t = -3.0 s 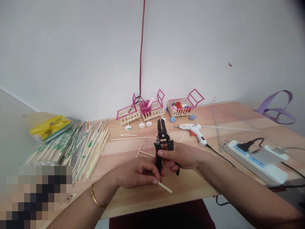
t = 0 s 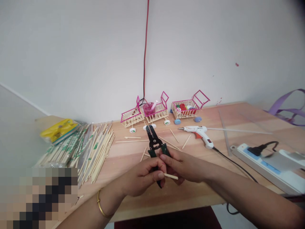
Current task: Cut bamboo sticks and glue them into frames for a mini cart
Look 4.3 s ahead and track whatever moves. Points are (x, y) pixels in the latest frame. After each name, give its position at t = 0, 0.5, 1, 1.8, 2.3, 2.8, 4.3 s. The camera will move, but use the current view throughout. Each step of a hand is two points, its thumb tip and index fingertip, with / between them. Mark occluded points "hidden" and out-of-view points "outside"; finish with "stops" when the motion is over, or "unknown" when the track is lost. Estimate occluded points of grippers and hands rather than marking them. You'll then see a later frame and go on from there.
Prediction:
green-handled wire cutter pliers: (156, 147) (156, 145) (162, 149) (167, 154) (168, 155) (167, 155) (161, 146)
short bamboo stick: (168, 176) (164, 171) (165, 174) (165, 178) (169, 182) (168, 182) (173, 175)
left hand: (165, 174)/(162, 178) (161, 171)/(159, 175) (163, 172)/(161, 176) (163, 178)/(162, 179) (167, 180)/(164, 182) (166, 179)/(163, 182) (168, 173)/(168, 176)
right hand: (159, 155)/(160, 165) (157, 152)/(158, 161) (169, 138)/(164, 138) (172, 148)/(166, 147) (171, 147)/(167, 147) (170, 140)/(171, 148) (169, 140)/(173, 144)

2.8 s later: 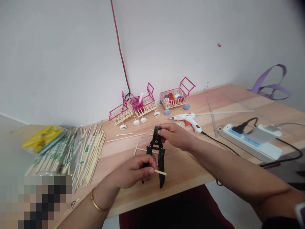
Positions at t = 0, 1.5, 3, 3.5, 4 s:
green-handled wire cutter pliers: (156, 147) (148, 139) (153, 141) (136, 132) (141, 134)
short bamboo stick: (158, 172) (162, 165) (162, 171) (146, 152) (157, 154)
left hand: (155, 170)/(153, 173) (157, 164)/(157, 167) (157, 169)/(159, 172) (144, 152)/(145, 153) (153, 154)/(154, 158)
right hand: (158, 132)/(159, 139) (155, 132)/(160, 135) (166, 117)/(167, 124) (145, 160)/(142, 137) (148, 153)/(148, 135)

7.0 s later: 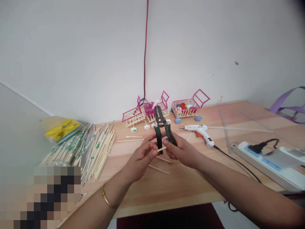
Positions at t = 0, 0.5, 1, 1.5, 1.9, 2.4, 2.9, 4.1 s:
green-handled wire cutter pliers: (162, 126) (154, 136) (163, 128) (165, 128) (161, 134) (164, 136) (160, 137) (162, 137)
short bamboo stick: (159, 150) (166, 157) (153, 148) (146, 139) (140, 135) (138, 134) (138, 133) (139, 138)
left hand: (158, 152)/(158, 156) (162, 157)/(160, 163) (153, 149)/(154, 155) (145, 141)/(146, 145) (139, 137)/(141, 139) (138, 137)/(137, 139) (139, 137)/(138, 139) (137, 140)/(137, 142)
right hand: (162, 140)/(157, 137) (160, 150)/(157, 153) (163, 143)/(164, 144) (166, 141)/(163, 140) (164, 148)/(157, 141) (165, 146)/(163, 143) (166, 144)/(166, 144) (169, 142)/(166, 140)

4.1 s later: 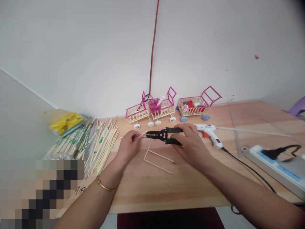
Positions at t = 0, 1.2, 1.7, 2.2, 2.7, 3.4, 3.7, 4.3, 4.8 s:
green-handled wire cutter pliers: (166, 135) (165, 148) (169, 154) (165, 152) (163, 151) (163, 150) (162, 149) (153, 148) (153, 148)
left hand: (140, 137)/(140, 139) (161, 148)/(162, 153) (164, 152)/(163, 161) (162, 146)/(162, 153) (161, 144)/(161, 151) (159, 143)/(161, 152) (160, 143)/(162, 153) (159, 147)/(163, 151) (159, 146)/(164, 152)
right hand: (173, 141)/(171, 138) (168, 141)/(166, 141) (174, 147)/(171, 148) (170, 144)/(171, 147) (168, 142)/(171, 146) (168, 141)/(171, 146) (167, 140)/(170, 147) (174, 134)/(176, 139) (185, 126)/(185, 131)

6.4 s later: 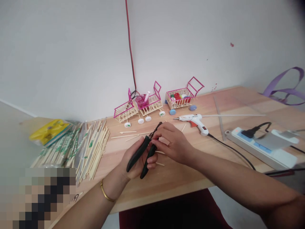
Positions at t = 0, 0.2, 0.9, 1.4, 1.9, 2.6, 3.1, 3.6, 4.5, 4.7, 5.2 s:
green-handled wire cutter pliers: (150, 142) (151, 141) (147, 138) (149, 134) (149, 136) (148, 132) (147, 135) (148, 136) (147, 134) stops
left hand: (145, 137)/(152, 144) (145, 137)/(155, 144) (143, 136)/(148, 139) (150, 140)/(151, 145) (150, 142)/(151, 150) (146, 138)/(150, 147) (146, 140)/(150, 150) (146, 140)/(150, 150) (146, 139)/(149, 148) stops
right hand: (154, 142)/(155, 142) (160, 134)/(162, 138) (163, 129)/(168, 138) (151, 140)/(156, 146) (151, 142)/(156, 148) (150, 142)/(154, 152) (149, 144)/(154, 154) (149, 145)/(154, 155) (149, 143)/(153, 154) (150, 140)/(154, 153) (151, 133)/(154, 147)

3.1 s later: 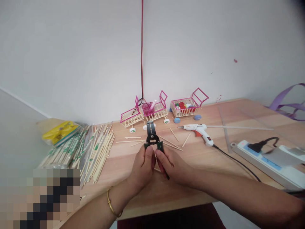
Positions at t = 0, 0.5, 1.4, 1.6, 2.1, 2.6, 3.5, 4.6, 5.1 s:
green-handled wire cutter pliers: (153, 141) (154, 143) (153, 141) (153, 141) (153, 139) (151, 138) (152, 138) (149, 136) (152, 137)
left hand: (151, 146)/(155, 157) (152, 146)/(155, 156) (152, 145)/(154, 155) (151, 144)/(154, 153) (150, 144)/(154, 153) (149, 144)/(151, 152) (153, 145)/(155, 153) (147, 141)/(153, 147) (153, 144)/(158, 140)
right hand: (155, 151)/(159, 161) (155, 151)/(159, 162) (155, 150)/(158, 161) (156, 147)/(159, 160) (157, 140)/(159, 154) (160, 143)/(159, 148) (160, 140)/(157, 139) (173, 131)/(174, 138) (158, 141)/(153, 142)

